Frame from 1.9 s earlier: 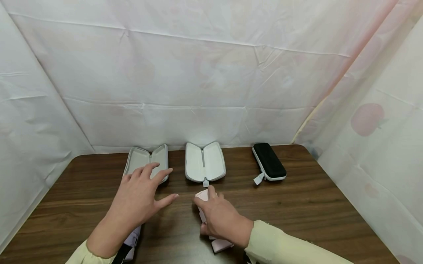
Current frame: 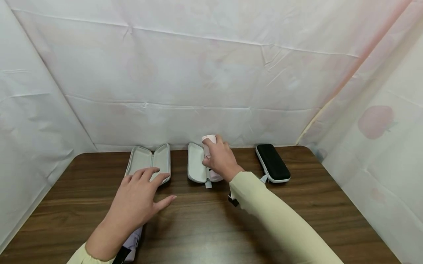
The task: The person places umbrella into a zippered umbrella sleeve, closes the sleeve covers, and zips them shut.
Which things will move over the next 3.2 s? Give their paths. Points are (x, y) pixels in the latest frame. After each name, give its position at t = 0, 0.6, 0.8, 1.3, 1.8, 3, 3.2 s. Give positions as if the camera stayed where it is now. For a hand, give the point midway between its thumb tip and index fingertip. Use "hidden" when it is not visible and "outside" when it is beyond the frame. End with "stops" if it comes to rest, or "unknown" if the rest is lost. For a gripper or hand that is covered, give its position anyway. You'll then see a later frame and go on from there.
pink zippered umbrella case: (207, 163) (207, 163) (207, 163) (207, 163) (207, 163) (212, 164) (216, 164)
right hand: (204, 151) (208, 153) (209, 155) (209, 158) (210, 158) (192, 167) (199, 167)

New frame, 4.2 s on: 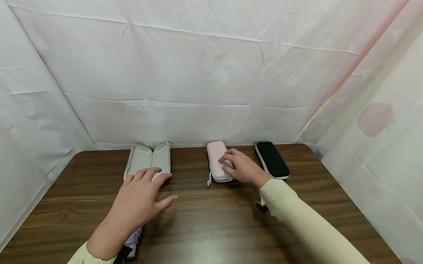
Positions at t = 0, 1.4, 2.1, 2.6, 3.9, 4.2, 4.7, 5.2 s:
pink zippered umbrella case: (219, 161) (222, 172) (218, 181) (213, 192) (213, 195) (213, 196) (209, 200) (204, 201)
right hand: (220, 166) (219, 183) (218, 187) (216, 197) (218, 200) (221, 199) (232, 188) (234, 186)

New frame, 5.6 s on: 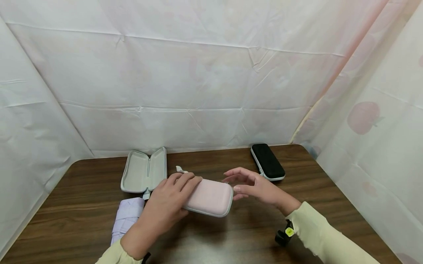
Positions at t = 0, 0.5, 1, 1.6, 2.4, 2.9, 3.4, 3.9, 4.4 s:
pink zippered umbrella case: (201, 195) (200, 195) (199, 197) (197, 192) (196, 183) (194, 179) (194, 179) (196, 180) (200, 180)
left hand: (192, 198) (194, 193) (194, 195) (189, 190) (188, 184) (185, 178) (188, 179) (190, 180) (188, 187)
right hand: (229, 183) (228, 190) (230, 194) (229, 190) (230, 191) (224, 192) (219, 191) (220, 185) (232, 177)

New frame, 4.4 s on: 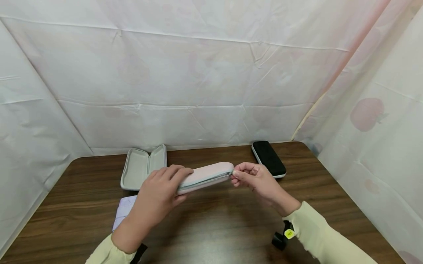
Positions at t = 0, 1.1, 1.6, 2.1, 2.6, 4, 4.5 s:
pink zippered umbrella case: (201, 178) (206, 182) (206, 179) (208, 179) (210, 179) (205, 188) (201, 186)
left hand: (189, 185) (197, 198) (196, 195) (198, 193) (203, 194) (199, 201) (195, 199)
right hand: (233, 175) (239, 173) (236, 175) (228, 181) (226, 186) (226, 182) (224, 188)

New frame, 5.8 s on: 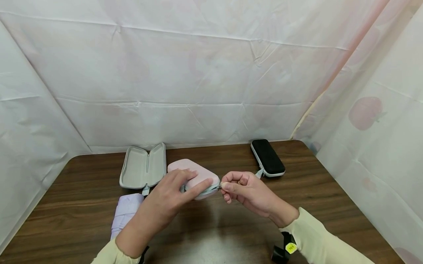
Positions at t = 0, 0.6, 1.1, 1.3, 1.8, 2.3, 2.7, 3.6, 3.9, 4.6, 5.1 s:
left hand: (198, 187) (189, 186) (184, 187) (183, 183) (182, 182) (185, 186) (189, 189) (189, 182) (189, 181) (190, 184) (192, 184)
right hand: (222, 189) (228, 181) (234, 175) (236, 174) (234, 176) (227, 183) (227, 183) (219, 184) (217, 185) (218, 186) (216, 192)

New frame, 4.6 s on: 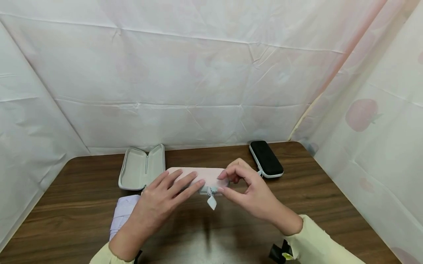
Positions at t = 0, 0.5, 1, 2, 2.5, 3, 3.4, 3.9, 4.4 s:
pink zippered umbrella case: (198, 180) (201, 181) (205, 178) (215, 165) (209, 162) stops
left hand: (189, 185) (191, 185) (189, 178) (178, 179) (176, 181) (169, 183) (152, 189) (137, 203) (140, 208)
right hand: (217, 187) (215, 193) (214, 186) (210, 172) (205, 175) (203, 179) (209, 177) (226, 175) (233, 182)

